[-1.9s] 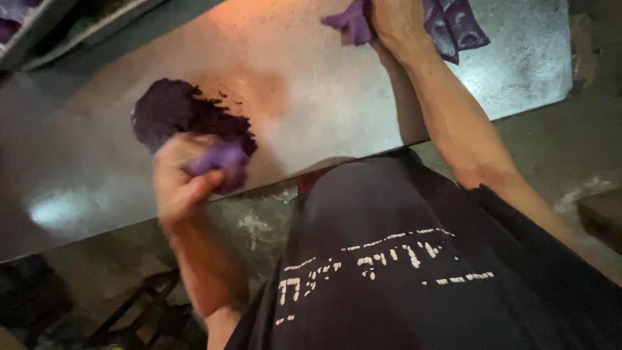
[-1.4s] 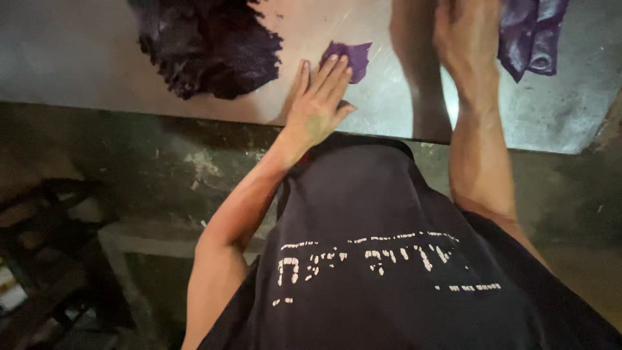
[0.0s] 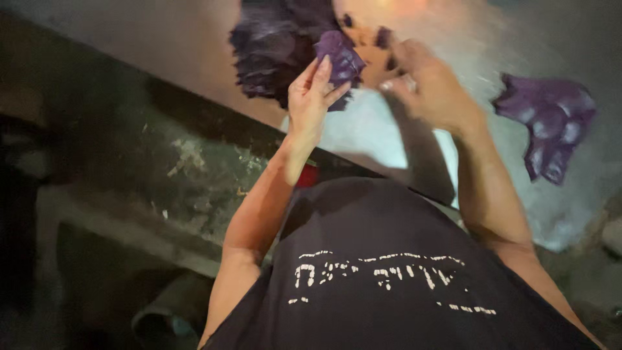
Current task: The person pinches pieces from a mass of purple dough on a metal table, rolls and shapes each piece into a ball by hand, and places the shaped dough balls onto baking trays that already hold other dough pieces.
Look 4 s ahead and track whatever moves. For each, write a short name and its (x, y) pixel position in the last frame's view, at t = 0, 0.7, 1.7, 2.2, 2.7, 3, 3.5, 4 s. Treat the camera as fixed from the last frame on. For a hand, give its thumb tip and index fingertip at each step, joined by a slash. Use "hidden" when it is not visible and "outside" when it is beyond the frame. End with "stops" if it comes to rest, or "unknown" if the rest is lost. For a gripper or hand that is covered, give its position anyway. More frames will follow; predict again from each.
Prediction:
small purple dough piece: (339, 56) (412, 59) (443, 99) hidden hidden hidden hidden hidden
left hand: (324, 61)/(336, 50) (414, 75)/(423, 47) (429, 98)/(431, 73) (378, 121)/(384, 93) (330, 123)/(333, 103) (346, 129)/(347, 110) (352, 133)/(356, 115) (386, 126)/(389, 106)
right hand: (383, 87)/(384, 34) (427, 124)/(439, 93) (431, 119)/(443, 105) (403, 133)/(406, 122) (398, 159)/(399, 147) (416, 111)/(419, 106) (422, 127)/(427, 116) (397, 105)/(419, 72)

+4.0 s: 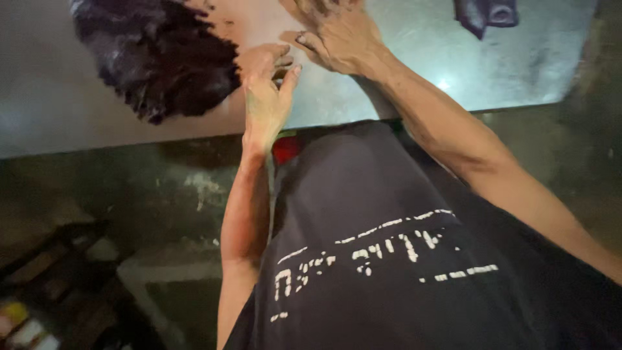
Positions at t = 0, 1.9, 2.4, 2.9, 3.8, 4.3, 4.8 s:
purple dough slab: (486, 14) outside outside outside outside stops
small purple dough piece: hidden (410, 8) (309, 44) (274, 59) (258, 6) (313, 31) (331, 49)
left hand: (297, 67)/(286, 45) (414, 7)/outside (310, 31)/(296, 25) (245, 57)/(237, 41) (243, 31)/(248, 16) (325, 79)/(327, 56) (327, 53)/(315, 28)
right hand: (301, 38)/outside outside unknown

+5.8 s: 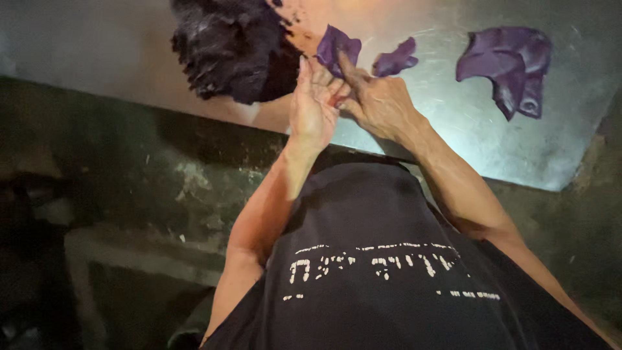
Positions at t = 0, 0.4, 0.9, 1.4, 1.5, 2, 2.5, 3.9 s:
small purple dough piece: (338, 51) (371, 65) (396, 65) (403, 132) (424, 142) hidden hidden hidden
small purple dough piece: (395, 59) (395, 59) (395, 59) (395, 59) (395, 59) (379, 81) (316, 81) (288, 113)
left hand: (304, 63)/(328, 65) (368, 77)/(370, 49) (383, 81)/(380, 68) (389, 133)/(394, 113) (377, 110)/(384, 90) (376, 88)/(372, 75) (306, 78)/(298, 62) (281, 113)/(277, 102)
right hand: (337, 107)/(343, 52) (394, 118)/(400, 82) (407, 81)/(415, 60) (400, 153)/(404, 136) (406, 141)/(410, 123) (390, 116)/(395, 104) (371, 105)/(373, 97) (343, 92)/(356, 73)

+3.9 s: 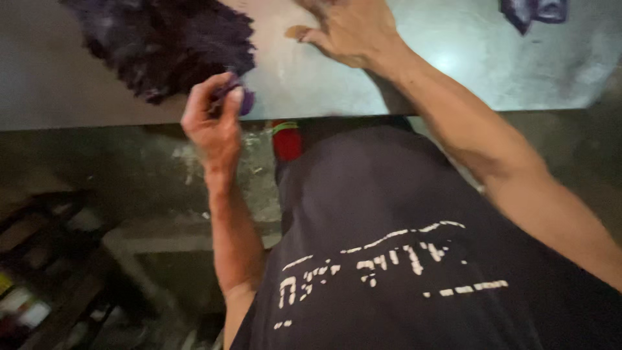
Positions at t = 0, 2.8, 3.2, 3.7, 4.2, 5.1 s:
small purple dough piece: (236, 95) (191, 3) outside outside outside hidden
left hand: (235, 89)/(226, 77) (217, 23)/(222, 3) (250, 11)/outside outside outside (294, 56)/(286, 21)

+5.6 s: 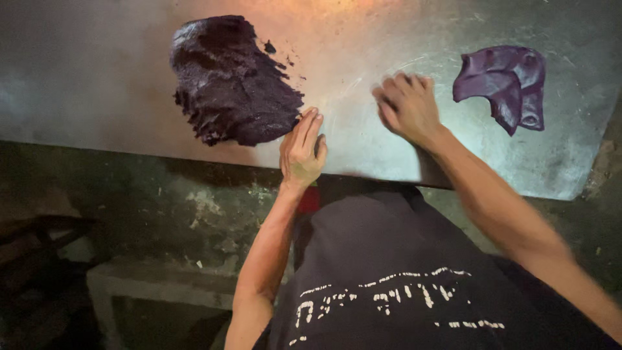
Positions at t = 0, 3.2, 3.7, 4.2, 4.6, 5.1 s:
purple dough slab: (505, 83) hidden (518, 110) (519, 95) (521, 80) (521, 80)
small purple dough piece: hidden hidden (325, 96) (352, 119) (364, 119) (334, 136)

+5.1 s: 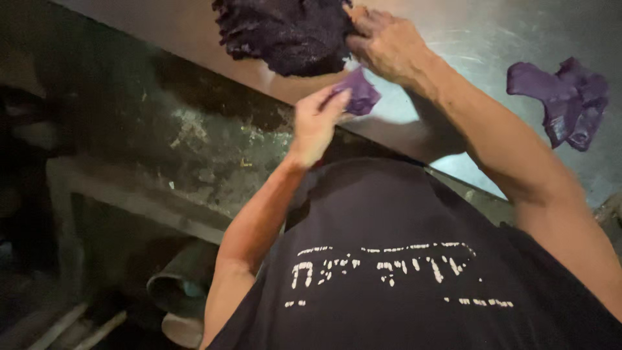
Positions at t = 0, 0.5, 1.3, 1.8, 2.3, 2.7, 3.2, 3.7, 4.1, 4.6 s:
small purple dough piece: (358, 93) (371, 41) (439, 54) (420, 90) (404, 77) (392, 67) hidden hidden hidden hidden
left hand: (346, 95)/(351, 83) (339, 54)/(363, 42) (421, 57)/(413, 45) (402, 91)/(403, 78) (362, 91)/(368, 71) (348, 69)/(353, 55) (362, 70)/(367, 54) outside outside/(331, 344) (348, 42)/(340, 43)
right hand: (360, 54)/(360, 45) (366, 95)/(378, 42) (449, 69)/(461, 61) (418, 113)/(430, 95) (393, 84)/(397, 65) (396, 75)/(398, 63) (392, 72)/(393, 59) (390, 79)/(392, 67) (364, 54)/(369, 34) (345, 34)/outside

